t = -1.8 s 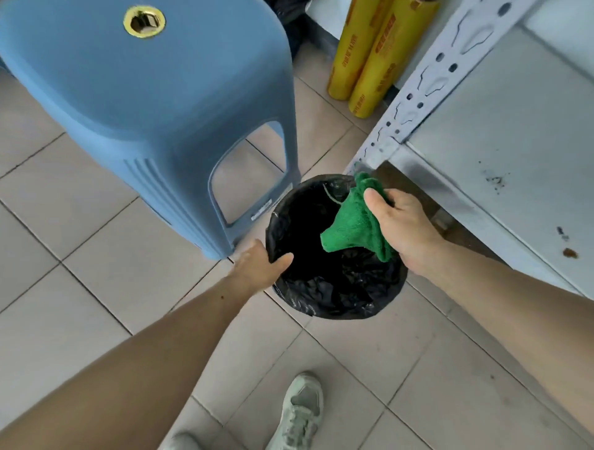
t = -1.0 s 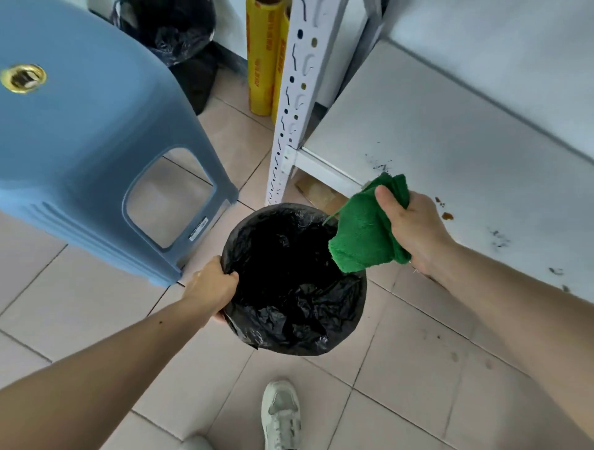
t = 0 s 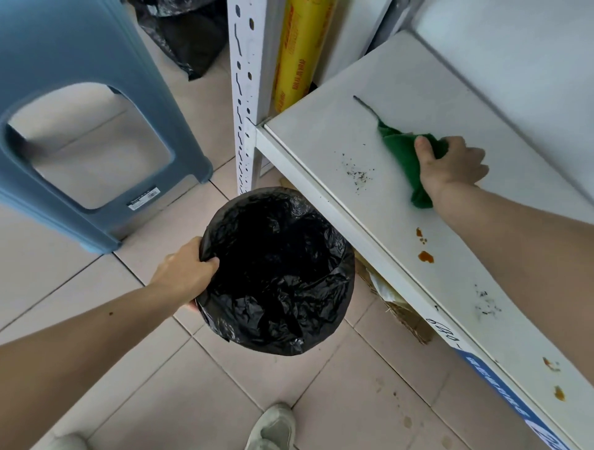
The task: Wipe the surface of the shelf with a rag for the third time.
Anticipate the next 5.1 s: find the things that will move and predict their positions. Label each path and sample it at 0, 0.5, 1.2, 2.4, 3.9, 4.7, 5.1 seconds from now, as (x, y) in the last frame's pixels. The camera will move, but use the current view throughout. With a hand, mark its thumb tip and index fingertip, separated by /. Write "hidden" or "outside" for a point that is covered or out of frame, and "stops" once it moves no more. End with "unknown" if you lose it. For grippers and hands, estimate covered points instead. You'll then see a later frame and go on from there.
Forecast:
green rag: (407, 156) (393, 127) (353, 182) (355, 254) (466, 251) (497, 377) (550, 295)
trash bin with black liner: (276, 271) (280, 273) (293, 278) (333, 319) (399, 384) (416, 421) (456, 449)
left hand: (215, 256)/(212, 248) (221, 247)/(218, 238) (232, 247)/(231, 242) (278, 287)/(278, 278) (344, 358)/(338, 347) (367, 384)/(361, 372) (406, 410)/(400, 395)
right hand: (421, 135)/(444, 143) (416, 110)/(435, 118) (368, 166)/(375, 163) (385, 258)/(375, 233) (492, 265)/(485, 234) (526, 388)/(520, 355) (573, 321)/(571, 287)

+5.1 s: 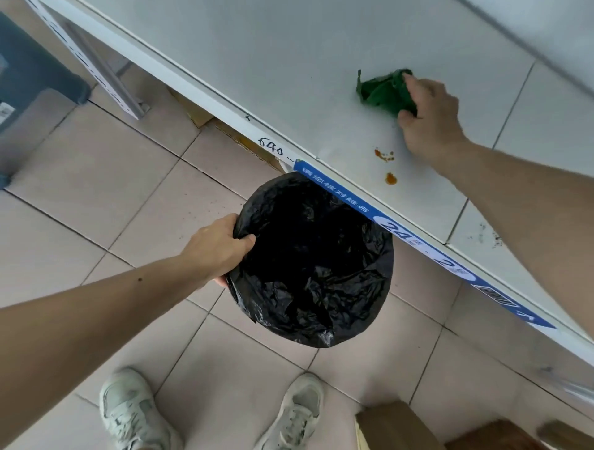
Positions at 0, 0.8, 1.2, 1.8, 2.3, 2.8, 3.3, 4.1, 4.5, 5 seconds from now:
green rag: (387, 92) (386, 269) (534, 181) (446, 310) (585, 230) (514, 282) outside (548, 373) outside outside
trash bin with black liner: (310, 259) (342, 292) (388, 316) (407, 333) (435, 343) (447, 351) (469, 366) (481, 380) (488, 378) (505, 390)
left hand: (252, 233)/(253, 225) (294, 274)/(292, 269) (345, 298)/(342, 292) (374, 316)/(371, 308) (404, 329)/(398, 318) (422, 330)/(415, 318) (447, 343)/(442, 330) (470, 350)/(466, 342) (473, 353)/(466, 343) (494, 366)/(486, 355)
right hand: (408, 110)/(407, 77) (411, 273)/(405, 246) (564, 197)/(555, 171) (471, 316)/(464, 293) outside (535, 301)/(528, 278) outside (566, 381)/(563, 363) outside outside

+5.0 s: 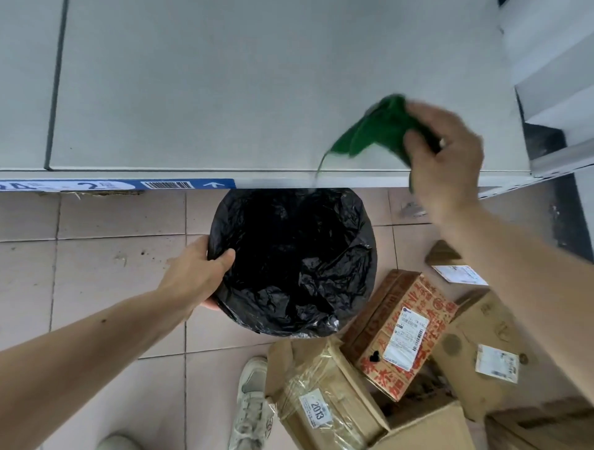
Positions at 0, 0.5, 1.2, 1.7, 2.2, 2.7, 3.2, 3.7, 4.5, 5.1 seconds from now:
green rag: (382, 127) (373, 112) (460, 106) (287, 143) (170, 246) (153, 273) (143, 288) (127, 307) (18, 346) (84, 345)
trash bin with black liner: (292, 258) (327, 251) (321, 254) (293, 251) (197, 280) (167, 295) (158, 312) stops
left hand: (231, 248)/(230, 242) (273, 239)/(271, 233) (263, 239)/(262, 232) (238, 234)/(236, 227) (131, 286)/(132, 280) (96, 295)/(98, 284) (93, 276)/(67, 251) (94, 277)/(90, 293) outside outside
right hand: (408, 136)/(407, 102) (397, 128)/(392, 103) (474, 113)/(479, 100) (321, 152)/(310, 117) (188, 235)/(190, 230) (152, 258)/(159, 251) (126, 262)/(133, 252) (126, 294)/(139, 255) (13, 405)/(104, 299) (110, 339)/(120, 331)

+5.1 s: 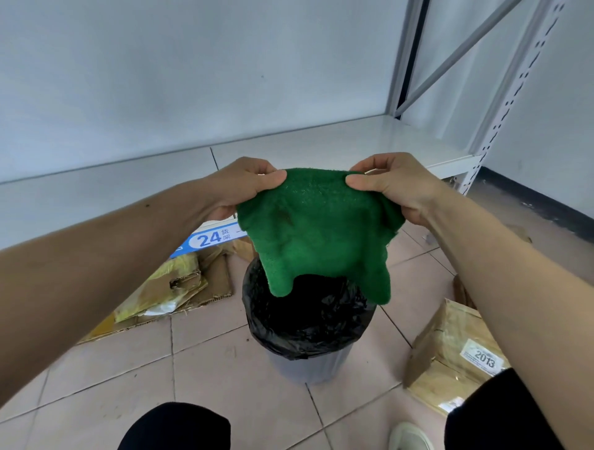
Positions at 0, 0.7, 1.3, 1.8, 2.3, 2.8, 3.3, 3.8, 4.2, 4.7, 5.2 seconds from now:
green rag: (320, 227) (306, 235) (311, 251) (309, 239) (309, 246) (306, 260) (305, 234) (315, 234) (308, 228) (328, 203) (423, 161)
left hand: (287, 175)/(281, 187) (318, 208)/(303, 191) (306, 224)/(296, 199) (276, 210)/(278, 195) (284, 222)/(285, 210) (274, 230)/(274, 223) (282, 172)/(275, 183) (295, 229)/(306, 205) (303, 219)/(293, 205) (320, 159)/(318, 167) (389, 148)/(385, 151)
right hand: (346, 185)/(350, 178) (348, 138)/(318, 167) (311, 190)/(317, 187) (330, 189)/(336, 179) (323, 223)/(323, 211) (328, 215)/(328, 203) (322, 212)/(316, 210) (335, 205)/(346, 182) (330, 212)/(340, 200) (347, 188)/(341, 194) (434, 134)/(433, 142)

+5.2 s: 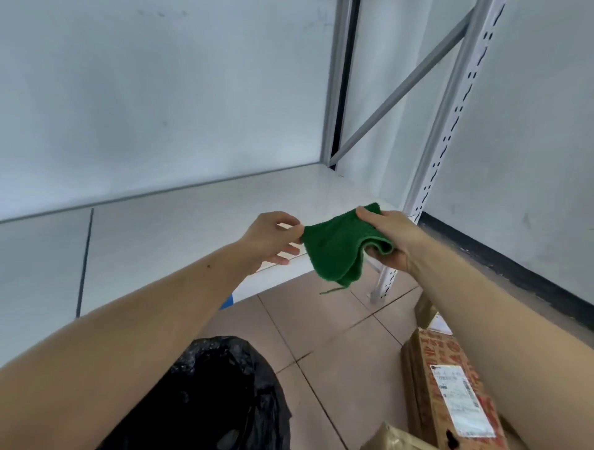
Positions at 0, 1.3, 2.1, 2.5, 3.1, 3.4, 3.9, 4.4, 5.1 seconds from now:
green rag: (343, 245) (281, 173) (309, 236) (325, 187) (302, 202) (266, 185) (283, 210) (137, 294) (123, 279)
left hand: (303, 226)/(300, 227) (283, 217)/(266, 194) (250, 225)/(227, 202) (224, 224)/(202, 205) (190, 230)/(167, 208) (182, 232)/(156, 212) (172, 242)/(139, 217) (53, 299)/(43, 259) outside/(16, 278)
right hand: (353, 211)/(354, 221) (273, 174)/(274, 166) (310, 244)/(293, 229) (303, 186)/(314, 177) (286, 203)/(286, 191) (244, 183)/(256, 174) (263, 211)/(263, 198) (105, 308)/(100, 286) (97, 286)/(94, 264)

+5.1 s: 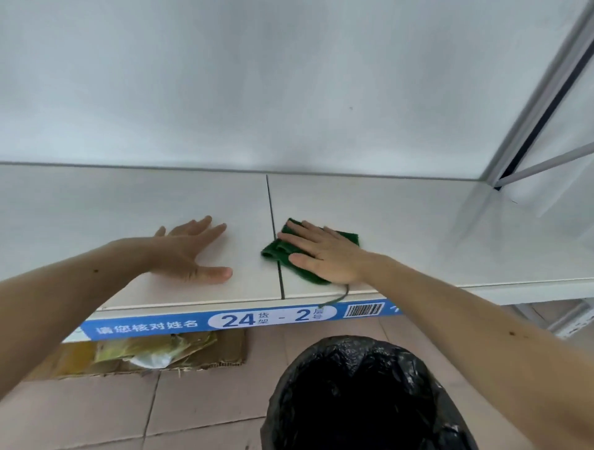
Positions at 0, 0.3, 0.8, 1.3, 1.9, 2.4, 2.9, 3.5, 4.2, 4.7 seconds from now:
green rag: (308, 251) (349, 203) (228, 262) (190, 277) (99, 244) (180, 180) (52, 277) outside outside outside
left hand: (234, 269)/(227, 223) (199, 254)/(190, 214) (150, 262)/(151, 213) (106, 283)/(111, 233) (11, 246)/(33, 209) outside/(16, 213) outside outside outside outside
right hand: (290, 252)/(283, 229) (325, 196)/(341, 188) (206, 280)/(189, 254) (158, 284)/(156, 256) (67, 259)/(61, 234) (141, 175)/(173, 167) (26, 303)/outside outside outside outside

